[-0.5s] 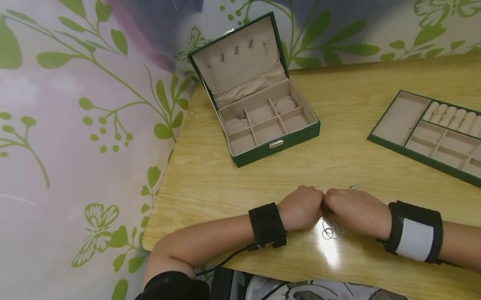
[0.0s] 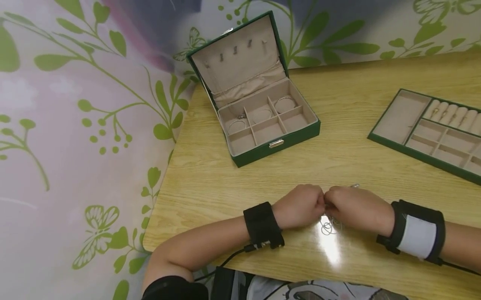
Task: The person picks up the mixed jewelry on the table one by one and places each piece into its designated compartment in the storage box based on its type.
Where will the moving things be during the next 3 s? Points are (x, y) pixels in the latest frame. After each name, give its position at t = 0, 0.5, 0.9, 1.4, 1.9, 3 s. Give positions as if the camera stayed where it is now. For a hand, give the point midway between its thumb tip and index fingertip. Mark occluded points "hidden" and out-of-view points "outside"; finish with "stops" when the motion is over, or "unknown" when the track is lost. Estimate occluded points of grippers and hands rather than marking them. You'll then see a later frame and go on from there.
thin silver necklace: (328, 223) (325, 203) (322, 159) (317, 123) (313, 96) (290, 85)
left hand: (316, 204) (311, 187) (303, 162) (297, 131) (294, 108) (280, 103)
right hand: (321, 208) (330, 191) (330, 162) (330, 124) (327, 99) (301, 79)

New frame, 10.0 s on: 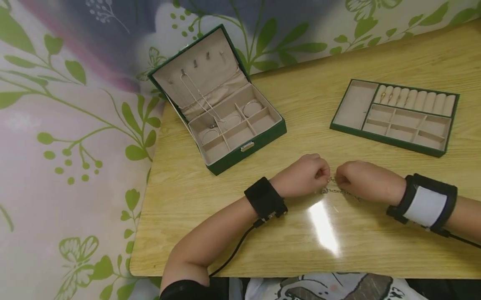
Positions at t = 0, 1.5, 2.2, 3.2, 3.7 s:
silver link chain necklace: (338, 190) (303, 159) (294, 154) (278, 106) (266, 95)
left hand: (321, 178) (278, 127) (262, 113) (225, 111) (224, 115)
right hand: (337, 183) (313, 119) (302, 115) unknown

